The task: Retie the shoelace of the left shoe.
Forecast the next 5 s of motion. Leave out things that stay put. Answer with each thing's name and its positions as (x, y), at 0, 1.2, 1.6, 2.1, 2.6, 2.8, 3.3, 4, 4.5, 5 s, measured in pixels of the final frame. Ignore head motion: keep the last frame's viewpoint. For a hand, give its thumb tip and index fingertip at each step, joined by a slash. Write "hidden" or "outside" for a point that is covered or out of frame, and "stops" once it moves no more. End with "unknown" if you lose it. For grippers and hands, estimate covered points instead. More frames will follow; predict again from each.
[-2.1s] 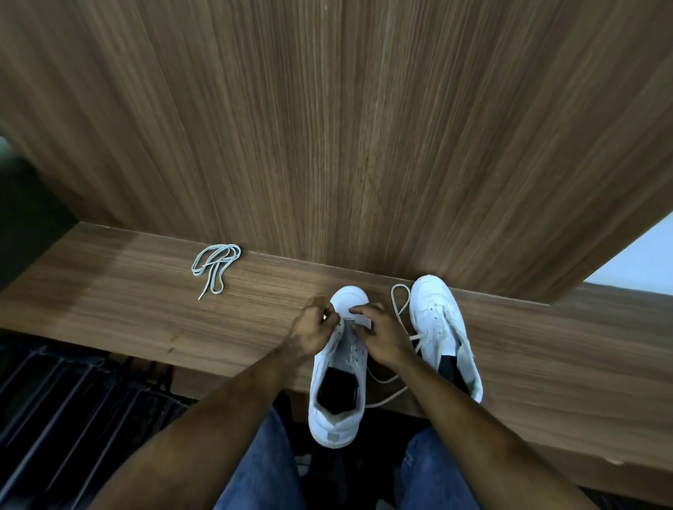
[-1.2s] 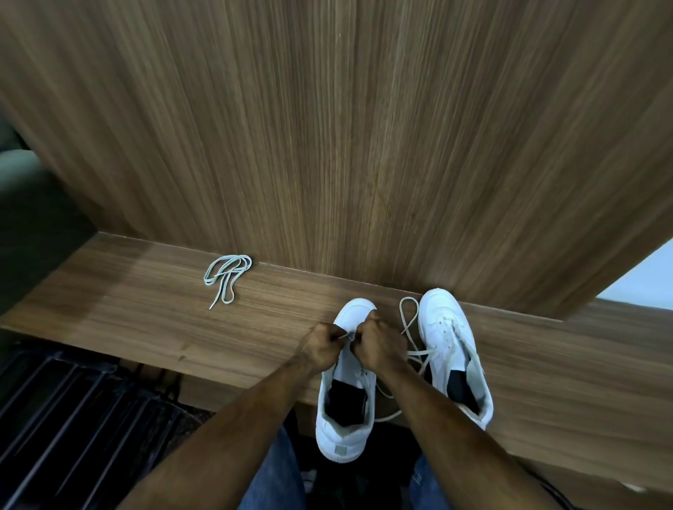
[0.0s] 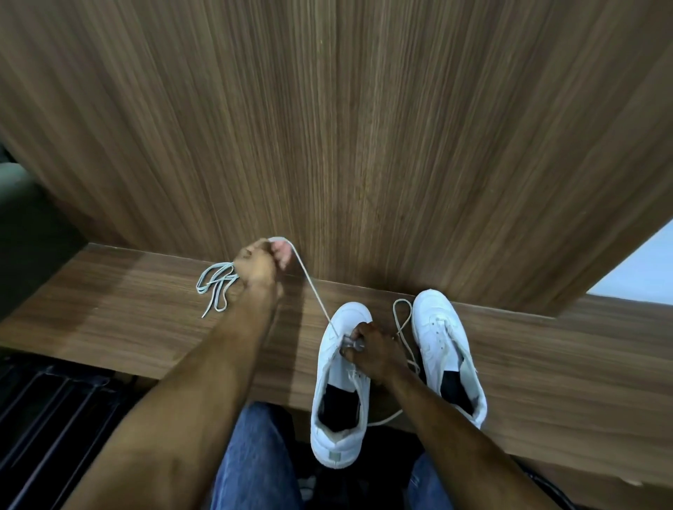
white shoelace: (321, 302) (323, 258) (335, 336) (339, 326) (335, 325) (337, 326) (344, 332) (359, 321) (384, 282) (350, 332)
left hand: (269, 249)/(272, 242) (301, 186)/(309, 183) (332, 336)/(328, 320) (325, 291)/(329, 302) (322, 270)/(322, 277) (325, 263)/(324, 270) (333, 230)/(334, 242) (349, 205)/(344, 195) (363, 282)/(370, 296) (349, 327)/(350, 336)
right hand: (342, 348)/(351, 340) (338, 354)/(348, 342) (341, 353)/(349, 340) (339, 353)/(349, 340) (365, 355)/(369, 328) (360, 355)/(368, 355) (383, 296)/(377, 290) (391, 206)/(386, 195) (419, 214)/(419, 199) (368, 342)/(355, 319)

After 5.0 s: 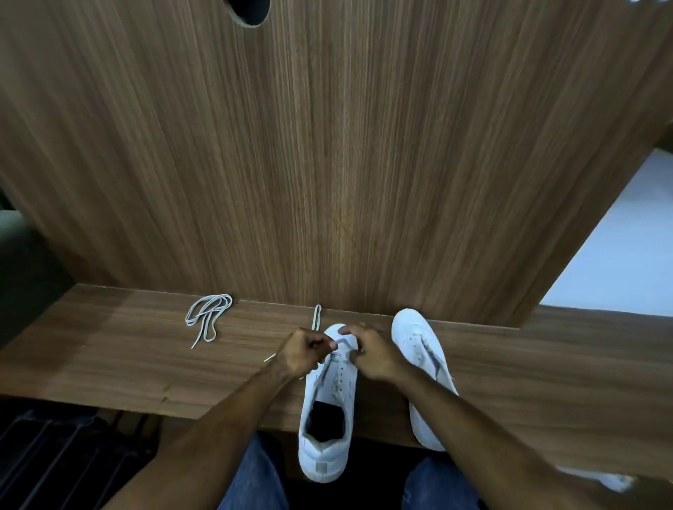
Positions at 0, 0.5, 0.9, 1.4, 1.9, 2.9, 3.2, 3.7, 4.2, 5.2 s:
white shoelace: (334, 347) (338, 353) (334, 359) (337, 351) (331, 351) (322, 358) (320, 357) (316, 347) (316, 357) (308, 349)
left hand: (333, 343)/(334, 351) (327, 378)/(320, 381) (322, 369)/(323, 374) (337, 343)/(336, 364) (352, 357)/(350, 370) (312, 372)/(324, 370) (317, 363)/(320, 364) (278, 319)/(286, 318) (317, 361)/(318, 367) (323, 361)/(319, 363)
right hand: (351, 355)/(338, 335) (352, 356)/(351, 367) (354, 365)/(354, 361) (347, 359)/(342, 363) (342, 348)/(341, 354) (332, 362)/(328, 368) (331, 361)/(323, 363) (333, 370)/(339, 363) (331, 381)/(337, 384) (332, 388)/(335, 386)

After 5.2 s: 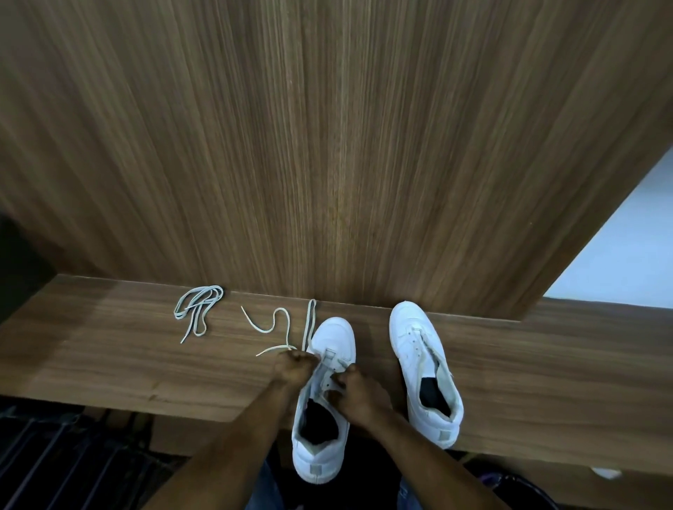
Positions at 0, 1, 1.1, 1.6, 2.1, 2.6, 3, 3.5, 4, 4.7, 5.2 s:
white shoelace: (303, 346) (302, 338) (303, 337) (310, 338) (338, 324) (327, 335) (339, 331) (336, 333) (328, 330) (321, 340) (323, 342)
left hand: (319, 357)/(315, 360) (322, 342)/(310, 346) (320, 341)/(319, 343) (352, 274)/(359, 274) (310, 271)/(312, 266) (366, 349)/(372, 339) (334, 340)/(340, 341) (324, 333)/(321, 353) (288, 320)/(282, 326) (331, 351)/(331, 356) (333, 364)/(336, 365)
right hand: (328, 387)/(331, 384) (327, 391)/(331, 383) (329, 391)/(332, 383) (348, 334)/(350, 319) (377, 303)/(376, 308) (372, 293)/(369, 297) (378, 299)/(373, 298) (379, 307)/(375, 308) (390, 317)/(386, 321) (322, 387)/(332, 371) (354, 382)/(337, 375)

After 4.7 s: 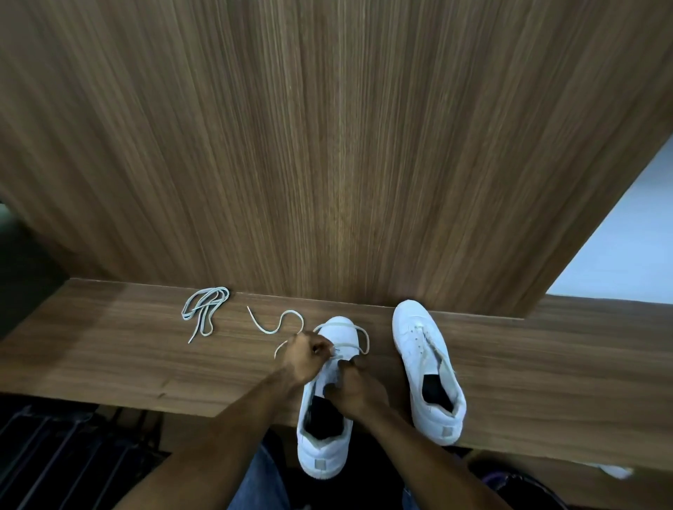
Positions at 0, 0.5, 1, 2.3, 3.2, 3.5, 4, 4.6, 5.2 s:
white shoelace: (324, 338) (326, 340) (326, 340) (327, 347) (323, 351) (328, 354) stops
left hand: (333, 348)/(334, 354) (336, 361)/(339, 362) (338, 359)/(339, 359) (326, 361)/(324, 370) (324, 360)/(318, 370) (323, 362)/(317, 365) (317, 365)/(317, 378) (317, 364)/(317, 374) (318, 364)/(320, 371)
right hand: (325, 384)/(336, 369) (357, 379)/(341, 372) (352, 376)/(337, 372) (351, 367)/(347, 358) (352, 373)/(349, 360) (367, 352)/(364, 357) (355, 370)/(355, 370) (354, 341)/(354, 351) (365, 353)/(363, 341)

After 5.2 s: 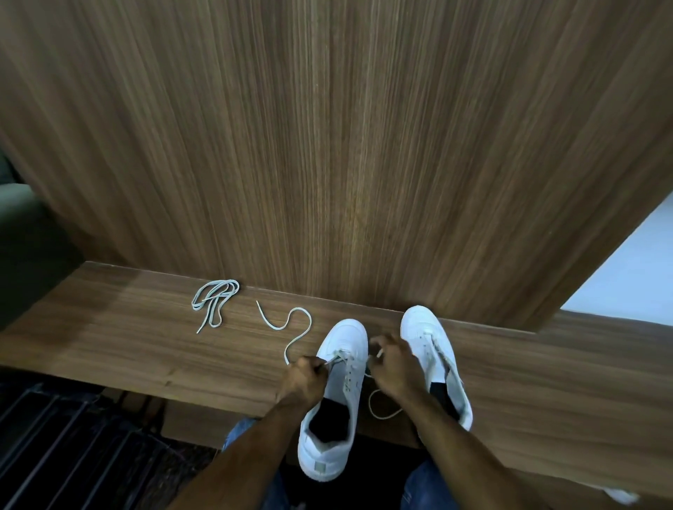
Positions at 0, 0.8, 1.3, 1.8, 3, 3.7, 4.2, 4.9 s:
white left sneaker: (333, 401) (333, 402) (332, 401) (353, 402) stops
white shoelace: (336, 358) (341, 359) (343, 359) (347, 359) (372, 340) (355, 345) (351, 358) (344, 364)
left hand: (324, 364)/(326, 371) (325, 360)/(336, 365) (329, 368)/(326, 372) (327, 375)/(335, 377) (377, 335)/(384, 348) (338, 341)/(342, 349) (354, 357)/(358, 365) (351, 383)/(344, 373)
right hand: (372, 356)/(371, 344) (369, 365)/(364, 369) (374, 354)/(368, 354) (381, 357)/(375, 358) (403, 301)/(399, 289) (402, 333)/(396, 340) (365, 365)/(355, 363) (368, 365)/(360, 367)

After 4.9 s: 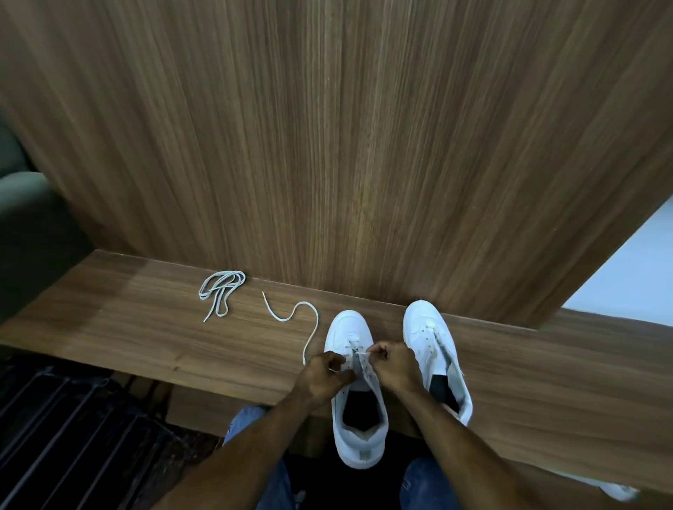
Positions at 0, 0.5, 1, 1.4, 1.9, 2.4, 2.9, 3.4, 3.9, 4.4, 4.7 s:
white shoelace: (348, 354) (347, 356) (344, 356) (340, 352) (319, 341) (331, 332) (321, 328) (325, 321) (312, 329) (309, 329) (316, 333)
left hand: (355, 373)/(348, 363) (333, 367)/(342, 373) (338, 360)/(344, 363) (326, 353)/(337, 355) (303, 327)/(310, 334) (335, 334)/(338, 335) (327, 333)/(328, 344) (324, 311)/(325, 311) (321, 317)/(313, 329) (341, 358)/(335, 360) (348, 301)/(344, 313)
right hand: (371, 355)/(363, 357) (359, 358)/(353, 364) (353, 357)/(349, 360) (357, 366)/(360, 352) (355, 362)/(371, 372) (355, 362)/(370, 368) (357, 366)/(369, 375) (356, 364)/(370, 375) (355, 366)/(369, 378) (357, 366)/(372, 382) (352, 348)/(357, 335)

